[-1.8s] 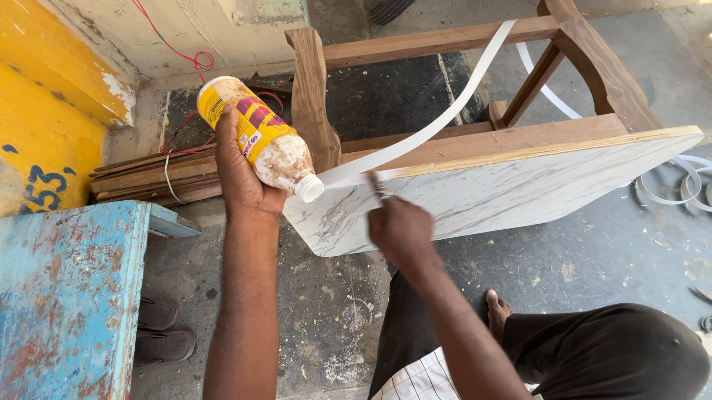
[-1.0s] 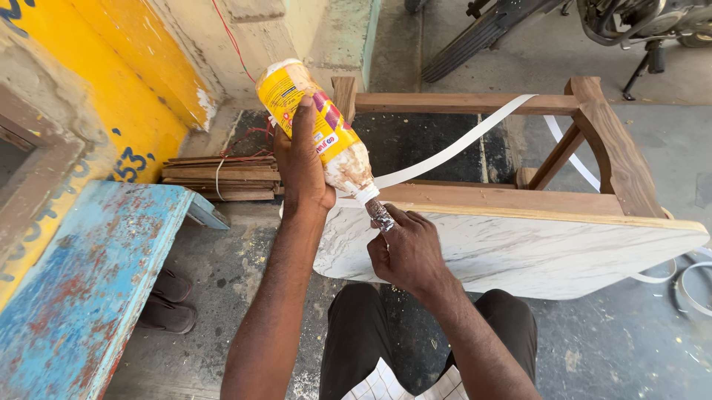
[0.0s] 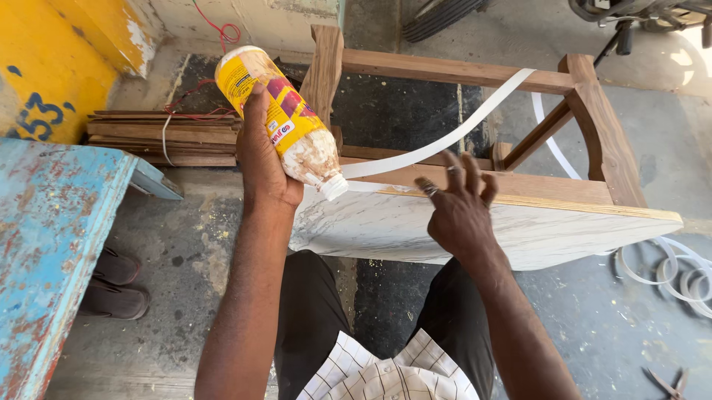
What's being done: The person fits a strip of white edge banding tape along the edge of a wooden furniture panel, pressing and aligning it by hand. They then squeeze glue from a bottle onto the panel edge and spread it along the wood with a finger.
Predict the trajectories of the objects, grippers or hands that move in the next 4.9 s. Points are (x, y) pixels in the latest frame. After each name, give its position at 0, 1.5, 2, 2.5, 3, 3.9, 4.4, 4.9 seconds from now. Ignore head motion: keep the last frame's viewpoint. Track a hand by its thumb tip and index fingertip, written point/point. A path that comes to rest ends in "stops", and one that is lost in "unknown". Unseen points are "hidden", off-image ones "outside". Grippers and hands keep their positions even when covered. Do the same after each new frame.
glue bottle with yellow label: (279, 120) (295, 115) (250, 139) (243, 139) (233, 144) (254, 140) (253, 140) (247, 138)
left hand: (255, 91)/(276, 88) (258, 90)/(277, 80) (209, 119)/(230, 104) (201, 119)/(223, 107) (190, 122)/(213, 107) (218, 117)/(239, 106) (216, 115)/(238, 104) (206, 113)/(230, 101)
right hand: (450, 210)/(421, 180) (420, 241)/(405, 184) (416, 237)/(419, 236) (383, 232)/(376, 238) (361, 243)/(351, 244) (460, 217)/(455, 199) (417, 232)/(413, 244) (447, 246)/(447, 230)

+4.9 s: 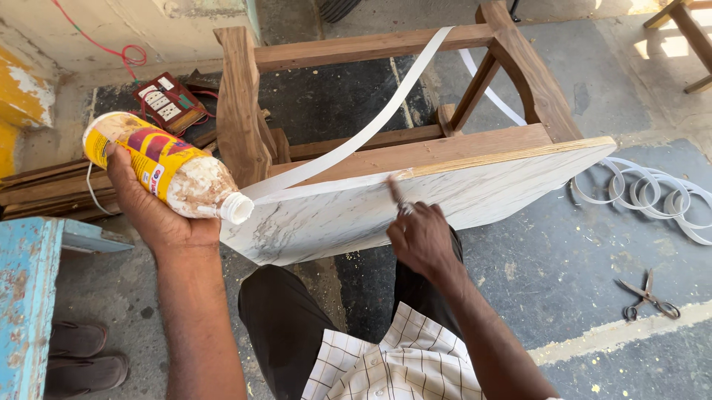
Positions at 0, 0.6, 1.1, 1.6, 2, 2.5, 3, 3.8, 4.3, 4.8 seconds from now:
glue bottle with yellow label: (162, 166) (210, 127) (215, 113) (202, 137) (197, 146) (196, 145) (210, 135) (246, 116) (194, 147) (199, 152)
left hand: (102, 151)/(130, 129) (165, 103)/(194, 94) (158, 85)/(190, 72) (153, 116)/(181, 100) (148, 127)/(171, 106) (150, 126)/(172, 106) (160, 113)/(185, 99) (201, 96)/(227, 86) (142, 138)/(161, 114) (143, 140)/(166, 119)
right hand: (409, 218)/(405, 202) (343, 238)/(308, 193) (376, 242)/(350, 228) (447, 175)/(418, 154) (400, 216)/(397, 218) (383, 226)/(386, 234) (377, 242)/(351, 213) (355, 233)/(333, 173) (429, 218)/(424, 216) (414, 212)/(407, 204)

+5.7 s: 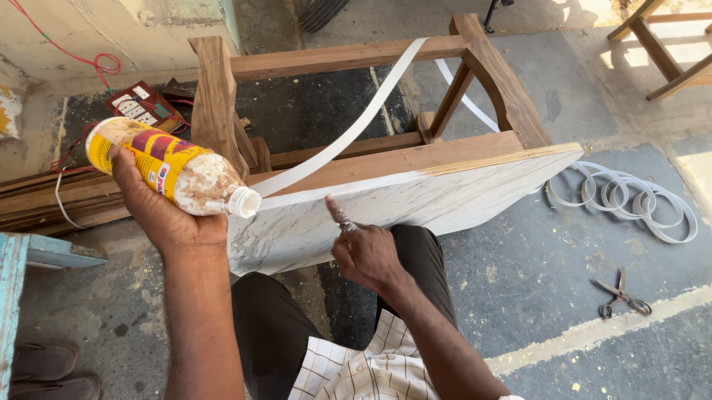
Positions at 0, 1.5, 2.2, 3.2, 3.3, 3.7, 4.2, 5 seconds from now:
glue bottle with yellow label: (168, 166) (156, 164) (97, 185) (232, 144) (274, 127) (334, 110) (269, 130) (255, 143)
left hand: (107, 153)/(132, 133) (94, 153)/(122, 131) (18, 176)/(53, 154) (184, 123)/(208, 108) (232, 102)/(257, 89) (299, 74)/(318, 68) (231, 101)/(248, 90) (218, 120)/(229, 107)
right hand: (357, 235)/(355, 245) (289, 238)/(307, 252) (260, 243)/(281, 248) (377, 267)/(351, 219) (394, 253)/(365, 208) (414, 249)/(396, 226) (469, 192)/(436, 168) (421, 201)/(414, 208)

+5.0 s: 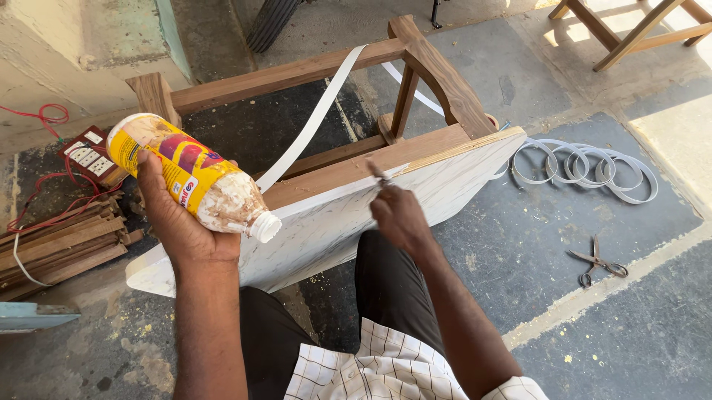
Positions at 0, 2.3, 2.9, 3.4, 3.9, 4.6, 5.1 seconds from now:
glue bottle with yellow label: (190, 176) (320, 161) (321, 131) (279, 121) (264, 128) (247, 140) (245, 141)
left hand: (140, 160)/(160, 143) (319, 117)/(313, 105) (289, 111)/(300, 98) (235, 105)/(255, 92) (216, 112)/(240, 99) (199, 123)/(220, 108) (193, 125)/(217, 109)
right hand: (380, 202)/(376, 210) (339, 243)/(335, 220) (403, 248)/(389, 200) (422, 206)/(420, 191) (417, 196)/(413, 203) (415, 202)/(407, 201) (401, 204)/(392, 217)

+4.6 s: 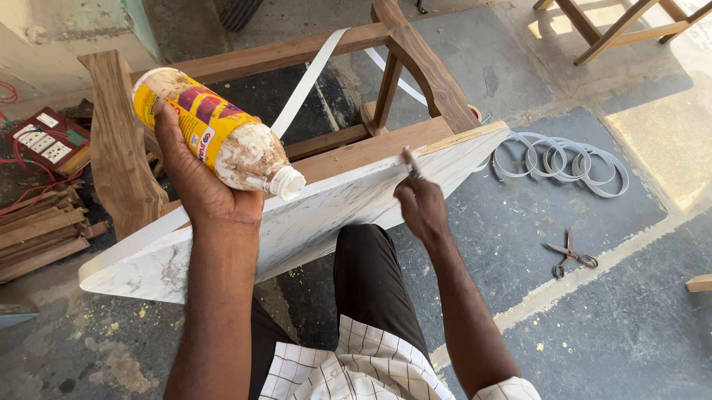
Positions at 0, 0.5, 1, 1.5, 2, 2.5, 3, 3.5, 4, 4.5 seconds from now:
glue bottle with yellow label: (215, 132) (213, 133) (196, 135) (176, 142) (183, 151) (176, 159) (171, 166) (175, 171) (181, 172) (180, 169)
left hand: (157, 113)/(184, 95) (150, 114)/(180, 96) (132, 120)/(163, 103) (105, 125)/(145, 104) (111, 133)/(147, 113) (102, 140)/(141, 120) (95, 147)/(136, 126) (104, 152)/(142, 134) (113, 153)/(149, 132) (113, 147)/(151, 127)
right hand: (397, 198)/(389, 196) (382, 200)/(373, 213) (359, 205)/(354, 220) (346, 212)/(346, 228) (400, 196)/(407, 174) (375, 224)/(365, 207) (343, 230)/(333, 233) (348, 212)/(353, 228) (392, 178)/(394, 170) (435, 169)/(441, 166)

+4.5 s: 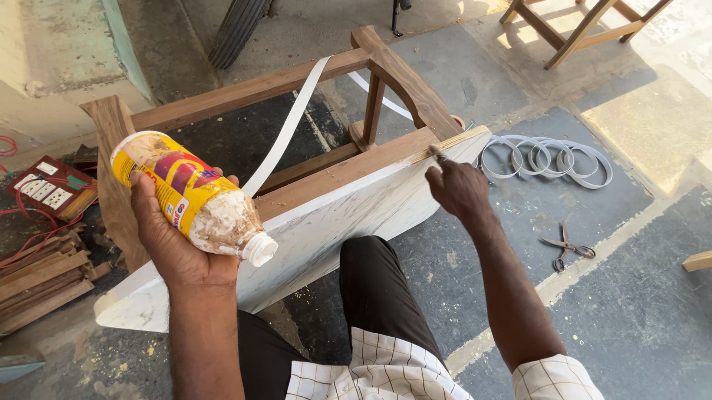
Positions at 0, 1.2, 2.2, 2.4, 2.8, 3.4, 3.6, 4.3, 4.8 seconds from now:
glue bottle with yellow label: (190, 194) (301, 101) (297, 124) (302, 126) (300, 120) (339, 105) (337, 105) (325, 113) (329, 115)
left hand: (131, 179)/(161, 159) (265, 72)/(281, 69) (271, 97)/(277, 93) (274, 98)/(278, 94) (271, 94)/(279, 91) (327, 83)/(324, 85) (317, 82)/(315, 83) (300, 90)/(301, 90) (304, 93)/(307, 94)
right hand: (426, 175)/(431, 172) (433, 203)/(413, 182) (396, 210)/(399, 220) (397, 210)/(400, 217) (409, 222)/(406, 229) (387, 200)/(381, 206) (396, 204)/(375, 186) (441, 200)/(437, 189) (433, 192)/(429, 200)

